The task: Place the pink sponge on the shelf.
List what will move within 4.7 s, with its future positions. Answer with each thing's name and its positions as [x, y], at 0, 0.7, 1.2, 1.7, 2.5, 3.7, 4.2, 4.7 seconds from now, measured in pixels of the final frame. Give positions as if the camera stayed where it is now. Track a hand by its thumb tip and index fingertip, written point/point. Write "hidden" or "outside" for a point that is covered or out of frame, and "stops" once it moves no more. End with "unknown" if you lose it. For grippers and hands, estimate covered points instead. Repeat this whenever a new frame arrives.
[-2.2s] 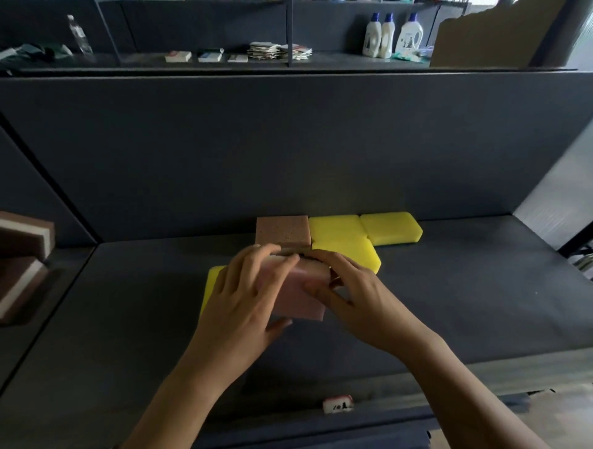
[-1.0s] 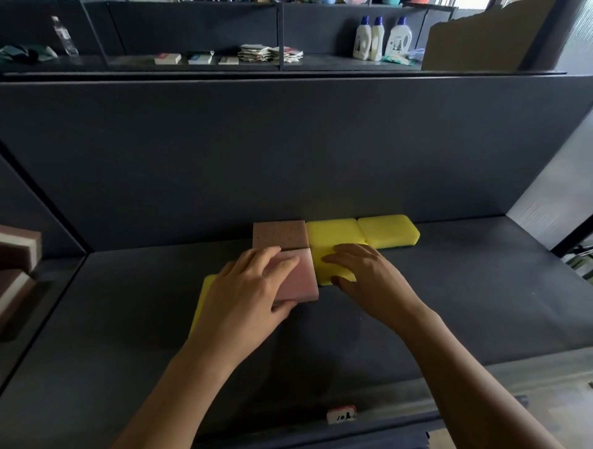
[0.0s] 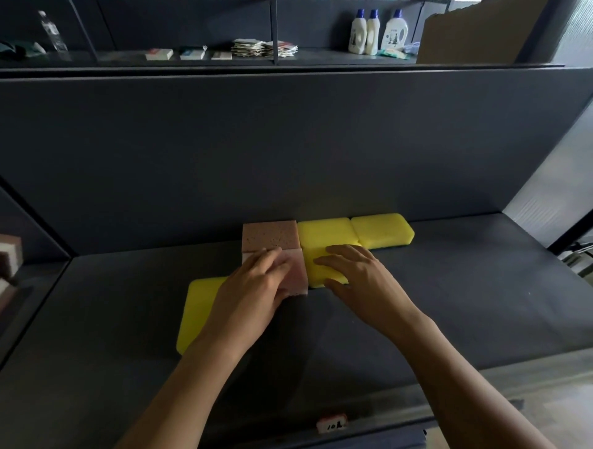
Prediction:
yellow sponge: [204, 313] [204, 313] [196, 319] [170, 328] [181, 315] [411, 255] [402, 258] [398, 256]
left hand: [285, 289]/[292, 257] [290, 289]/[292, 252] [236, 329]/[203, 287] [202, 365]/[177, 276] [187, 345]/[195, 280] [368, 279]/[361, 256] [367, 274]/[355, 249] [364, 271]/[357, 248]
right hand: [323, 281]/[314, 258] [320, 280]/[315, 248] [248, 300]/[240, 267] [206, 336]/[190, 273] [206, 336]/[199, 280] [407, 277]/[401, 245] [399, 277]/[390, 247] [391, 278]/[380, 247]

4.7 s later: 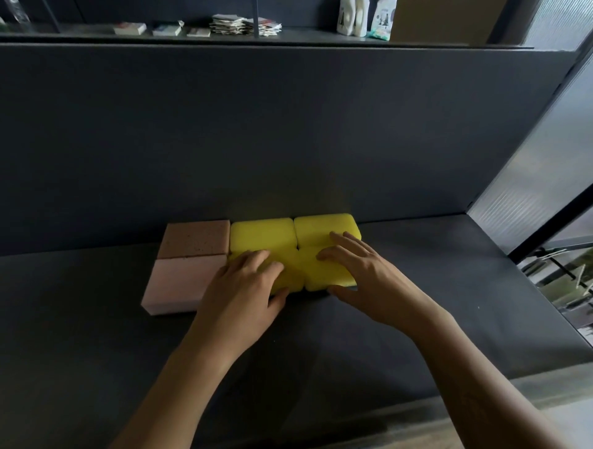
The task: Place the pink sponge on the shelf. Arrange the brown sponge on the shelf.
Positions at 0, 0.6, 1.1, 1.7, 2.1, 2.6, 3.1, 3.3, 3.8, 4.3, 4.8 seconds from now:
left hand: [290, 284]/[287, 256] [230, 313]/[232, 256] [211, 314]/[221, 266] [107, 368]/[99, 334] outside outside outside outside outside outside outside
right hand: [327, 290]/[318, 254] [307, 289]/[299, 250] [298, 289]/[289, 257] [179, 327]/[169, 296] outside outside outside outside outside outside outside

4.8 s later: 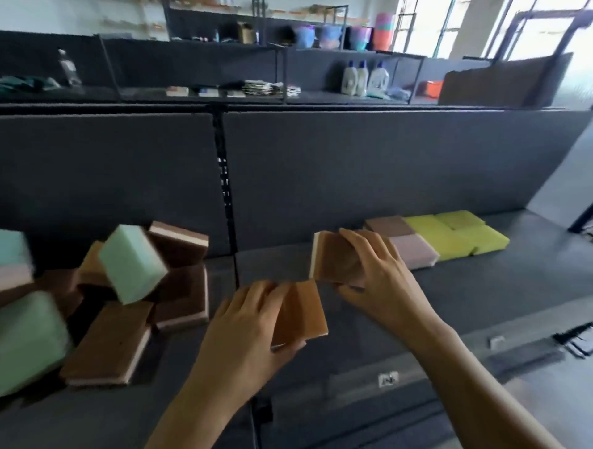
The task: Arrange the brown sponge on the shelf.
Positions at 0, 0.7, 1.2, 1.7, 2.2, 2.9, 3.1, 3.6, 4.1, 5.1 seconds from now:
orange sponge: [295, 313] [378, 318] [370, 321] stops
brown sponge: [338, 258] [407, 254] [395, 255] [376, 249] [353, 249] [350, 241] [347, 239] [352, 235] stops
left hand: [305, 345]/[287, 289] [423, 290]/[389, 257] [391, 276]/[380, 231] [381, 260]/[379, 225] [359, 261]/[359, 228] [354, 249]/[353, 222] [350, 245]/[353, 221] [355, 239]/[360, 218] [357, 239]/[368, 222] [422, 251]/[420, 233]
right hand: [338, 287]/[344, 229] [407, 279]/[408, 230] [412, 276]/[405, 223] [389, 263]/[381, 222] [371, 261]/[367, 216] [389, 233]/[376, 223] [390, 233]/[377, 224] [389, 233]/[377, 226] [388, 234]/[376, 226] [432, 237]/[421, 225]

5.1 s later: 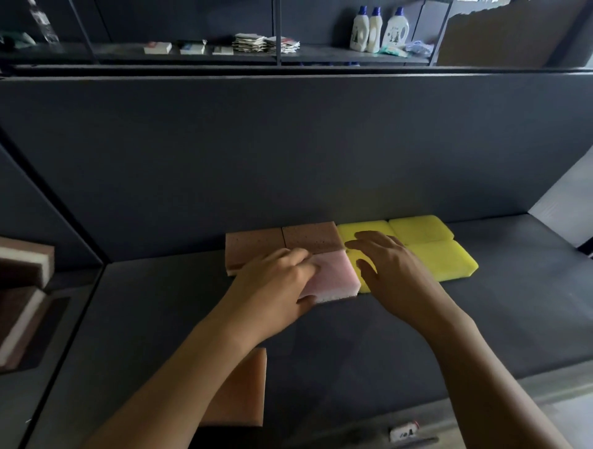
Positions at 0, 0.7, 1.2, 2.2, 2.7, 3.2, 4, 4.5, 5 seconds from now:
orange sponge: [229, 387] [229, 387] [230, 385] [251, 334] [250, 303] [257, 291] [262, 285] stops
left hand: [322, 287]/[327, 260] [331, 292]/[339, 266] [245, 371]/[242, 307] [241, 379]/[241, 315] [246, 345]/[245, 293] [256, 322]/[259, 278] [268, 310]/[271, 273] [272, 309]/[271, 271] [200, 336]/[189, 306]
right hand: [357, 261]/[346, 242] [373, 271]/[364, 249] [270, 312]/[254, 285] [262, 368]/[250, 308] [302, 301]/[299, 262] [322, 299]/[311, 271] [322, 299]/[311, 271] [321, 297]/[311, 270] [236, 315]/[229, 287]

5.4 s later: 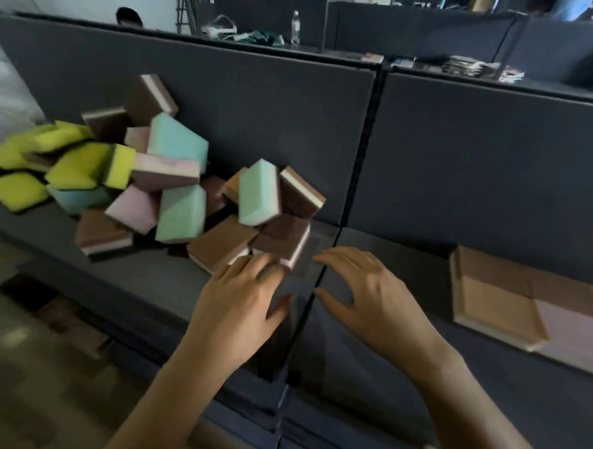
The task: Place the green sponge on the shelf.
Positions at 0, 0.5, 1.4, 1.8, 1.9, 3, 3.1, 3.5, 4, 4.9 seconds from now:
green sponge: [259, 193] [258, 192] [329, 255] [430, 302] [462, 320] [589, 368] [571, 367] [511, 321] [449, 273] [424, 260]
brown sponge: [222, 243] [222, 243] [237, 240] [329, 285] [367, 309] [516, 410] stops
left hand: [282, 307]/[279, 278] [222, 295]/[220, 269] [232, 268]/[234, 235] [327, 315]/[335, 269] [366, 344]/[375, 293] [591, 411]/outside [590, 411]/[582, 328] [531, 354]/[519, 295] [456, 298]/[460, 257] [421, 275]/[439, 246]
right hand: [318, 291]/[317, 258] [238, 219]/[244, 198] [308, 274]/[326, 229] [414, 329]/[445, 281] [446, 349]/[483, 300] outside outside [545, 363]/[551, 297] [508, 283]/[498, 257] [484, 283]/[473, 262]

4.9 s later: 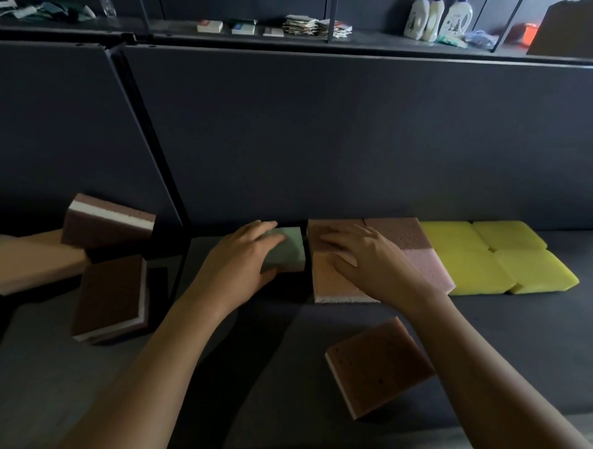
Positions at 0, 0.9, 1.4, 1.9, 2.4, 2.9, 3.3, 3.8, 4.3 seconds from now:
brown sponge: [379, 367] [379, 367] [379, 367] [386, 358] [305, 329] [280, 302] [275, 300] [278, 281] [279, 276]
left hand: [276, 267]/[284, 230] [269, 256]/[294, 228] [347, 317]/[342, 282] [417, 415]/[387, 340] [316, 379]/[321, 305] [291, 333]/[302, 274] [280, 334]/[295, 283] [275, 307]/[296, 271] [276, 301]/[298, 268]
right hand: [332, 253]/[320, 235] [330, 253]/[319, 236] [369, 270]/[361, 255] [398, 300]/[387, 280] [344, 302]/[335, 269] [338, 300]/[322, 269] [338, 295]/[322, 273] [337, 293]/[320, 273] [338, 289]/[320, 271]

